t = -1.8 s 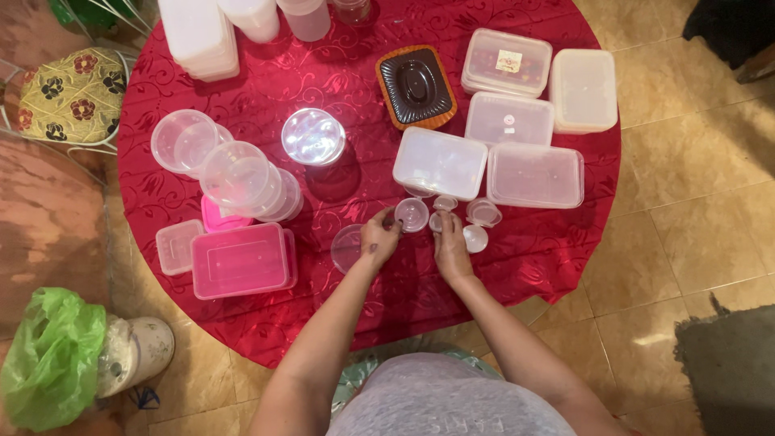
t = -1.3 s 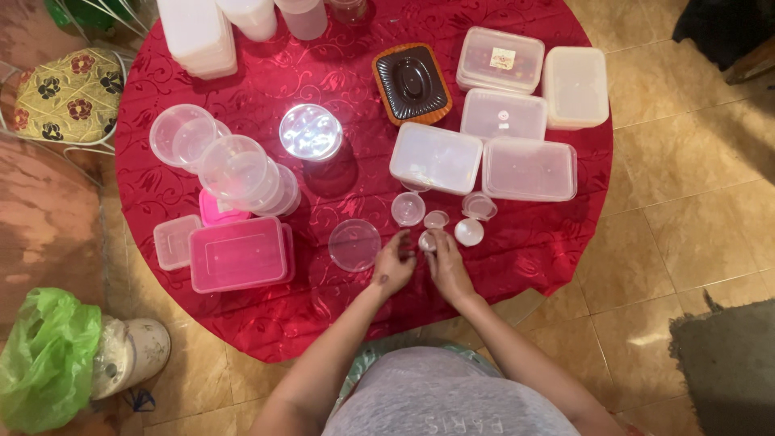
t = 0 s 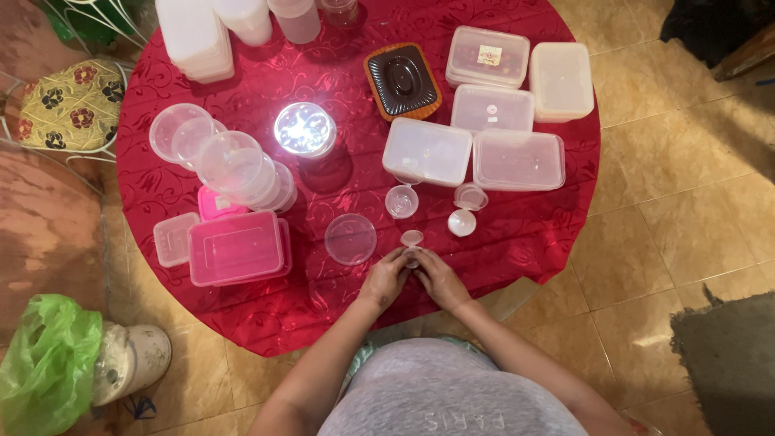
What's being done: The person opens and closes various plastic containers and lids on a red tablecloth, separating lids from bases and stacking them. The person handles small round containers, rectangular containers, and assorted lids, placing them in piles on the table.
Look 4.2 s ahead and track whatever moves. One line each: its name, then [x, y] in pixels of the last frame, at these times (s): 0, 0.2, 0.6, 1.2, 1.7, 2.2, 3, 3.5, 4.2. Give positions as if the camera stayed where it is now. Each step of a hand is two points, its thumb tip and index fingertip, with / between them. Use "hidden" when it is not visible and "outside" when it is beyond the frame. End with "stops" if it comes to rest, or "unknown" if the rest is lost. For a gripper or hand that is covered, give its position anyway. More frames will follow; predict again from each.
small clear sauce cup with hinged lid: [412, 253] [409, 250] [415, 249] [433, 213] [438, 200] [438, 199] [428, 199] stops
left hand: [410, 269]/[415, 255] [408, 268]/[411, 251] [411, 265]/[413, 247] [431, 227]/[432, 216] [432, 211]/[434, 201] [431, 206]/[437, 193] [415, 238]/[418, 218] [377, 253]/[376, 237] [324, 257]/[320, 247]
right hand: [418, 273]/[412, 250] [418, 271]/[413, 249] [422, 267]/[416, 245] [439, 235]/[434, 215] [446, 218]/[443, 200] [450, 221]/[443, 197] [457, 234]/[481, 212] [435, 243]/[456, 219] [371, 243]/[371, 228]

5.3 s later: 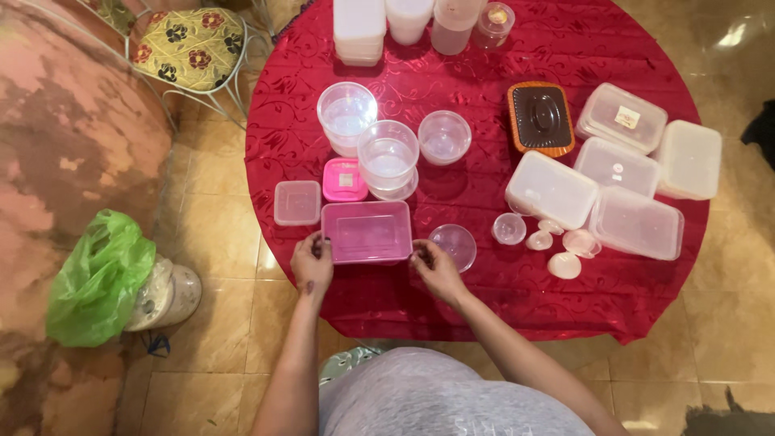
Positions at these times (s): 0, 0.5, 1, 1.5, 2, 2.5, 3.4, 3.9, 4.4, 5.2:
pink rectangular container: [367, 233] [416, 254] [428, 254] [440, 255] [449, 257] [456, 260] [446, 271] stops
clear rectangular lid: [367, 231] [419, 253] [442, 253] [455, 250] [463, 247] [485, 236] [492, 259] [488, 259] [510, 246] [512, 238]
left hand: [326, 242]/[320, 232] [359, 246]/[373, 245] [412, 267]/[410, 245] [441, 262]/[434, 246] [445, 271]/[442, 251] [427, 263]/[421, 253] [398, 256]/[394, 240] [422, 312]/[421, 310] [420, 310]/[421, 306] [412, 270]/[413, 259]
right hand: [413, 258]/[412, 246] [466, 254]/[461, 246] [457, 267]/[458, 254] [454, 298]/[460, 276] [474, 287]/[477, 276] [494, 278]/[498, 265] [516, 281]/[514, 274] [512, 289]/[514, 280] [526, 285]/[527, 281] [465, 271]/[467, 260]

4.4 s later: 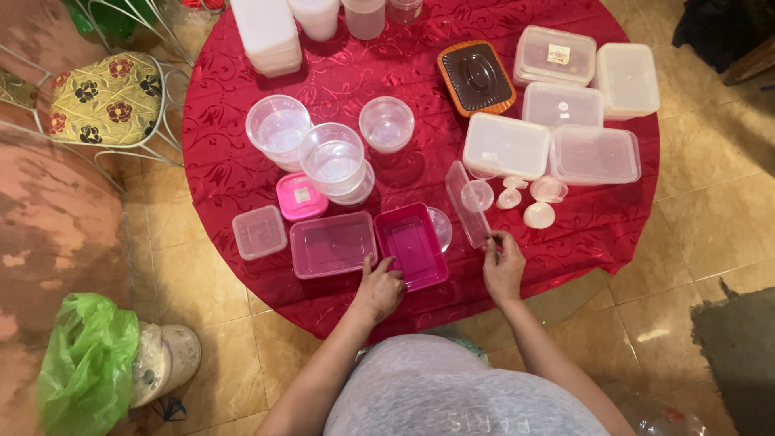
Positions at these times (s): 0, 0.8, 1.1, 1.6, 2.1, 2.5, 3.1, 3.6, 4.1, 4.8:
pink rectangular container: [411, 246] [408, 247] [407, 245] [409, 245] [433, 230] stops
pink rectangular container: [333, 245] [333, 245] [335, 244] [334, 238] [375, 248] [398, 222] stops
clear rectangular lid: [333, 243] [333, 243] [335, 242] [334, 236] [376, 247] [419, 216] stops
left hand: [401, 293]/[401, 289] [380, 258]/[377, 247] [317, 256]/[287, 238] [291, 248]/[289, 234] [324, 243]/[325, 231] [405, 252]/[404, 235] [402, 244]/[403, 225] [409, 248]/[392, 222] [411, 249]/[393, 225] [416, 255]/[404, 227]
right hand: [491, 239]/[491, 234] [428, 244]/[427, 233] [396, 271]/[391, 260] [398, 275]/[393, 257] [419, 242]/[420, 226] [452, 243]/[452, 231] [422, 271]/[425, 238] [428, 264]/[426, 239] [432, 262]/[431, 242] [431, 260]/[429, 236]

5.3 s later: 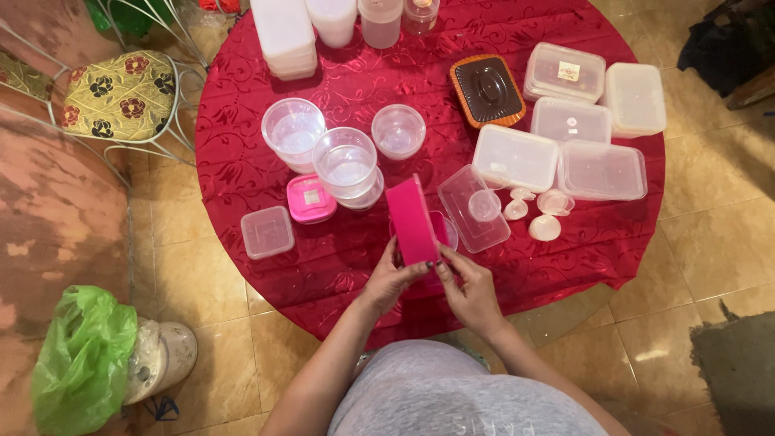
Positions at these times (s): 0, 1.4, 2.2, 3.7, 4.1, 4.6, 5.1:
pink rectangular container: [412, 223] [411, 244] [421, 248] [408, 220] [408, 222] [417, 231] [410, 235]
clear rectangular lid: [427, 218] [425, 229] [428, 227] [424, 211] [424, 213] [445, 221] [455, 221]
left hand: [423, 266]/[407, 231] [433, 273]/[388, 211] [432, 278]/[405, 217] [425, 263]/[388, 209] [425, 264]/[392, 210] [430, 280]/[391, 208] [417, 279]/[390, 219]
right hand: [439, 265]/[438, 243] [441, 261]/[434, 240] [443, 258]/[437, 242] [445, 266]/[443, 242] [448, 264]/[442, 243] [460, 249]/[450, 234] [476, 238]/[470, 229]

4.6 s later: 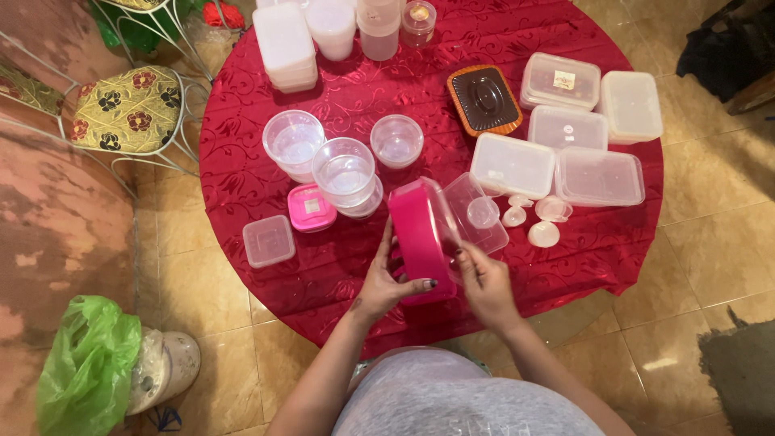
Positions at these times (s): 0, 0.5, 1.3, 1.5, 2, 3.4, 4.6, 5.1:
pink rectangular container: [417, 237] [410, 241] [404, 244] [408, 246] [451, 209] [421, 262] stops
clear rectangular lid: [444, 226] [454, 226] [470, 223] [472, 228] hidden [482, 231] [475, 230] [433, 253]
left hand: [430, 286]/[391, 214] [417, 285]/[390, 226] [404, 284]/[388, 236] [403, 284]/[394, 242] [390, 246]/[396, 236] [395, 275]/[386, 256] [395, 272]/[387, 253] [407, 262]/[414, 258]
right hand: [459, 254]/[449, 240] [475, 243]/[469, 234] [490, 230]/[489, 212] [484, 230]/[486, 211] [474, 235]/[476, 220] [449, 270]/[450, 248] [495, 249]/[497, 220] [417, 291]/[418, 268]

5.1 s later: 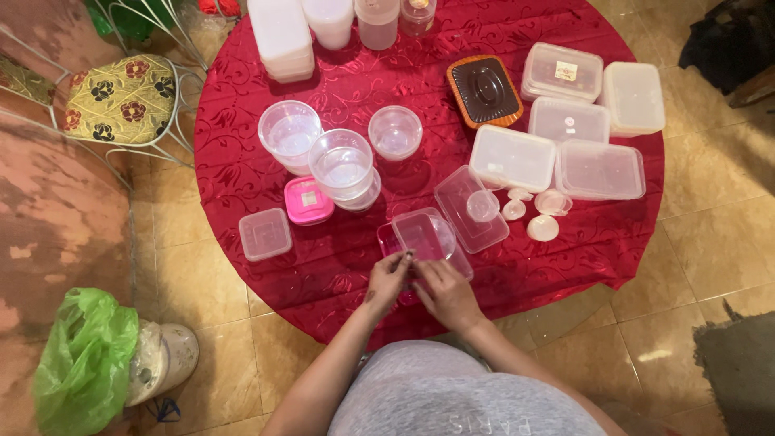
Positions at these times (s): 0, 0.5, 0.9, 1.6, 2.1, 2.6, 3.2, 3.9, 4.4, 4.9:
clear rectangular lid: [471, 208] [471, 208] [471, 208] [471, 208] [471, 208] [459, 215] [422, 243] [414, 257] stops
clear rectangular lid: [432, 248] [418, 256] [417, 258] [416, 258] [416, 257] [415, 260] [415, 260] hidden hidden hidden
left hand: [407, 257]/[414, 253] [394, 266]/[388, 256] [391, 269]/[384, 256] [392, 269]/[389, 264] [392, 267]/[387, 262] [387, 266]/[376, 250] [405, 263]/[406, 264] [397, 280]/[385, 271] [398, 281]/[389, 275] [404, 296]/[399, 291]
right hand: [417, 286]/[418, 264] [453, 265]/[452, 252] [451, 268]/[449, 253] [449, 267]/[448, 255] [460, 255]/[467, 236] [477, 246]/[480, 233] [416, 297]/[423, 279] [451, 267]/[449, 254] stops

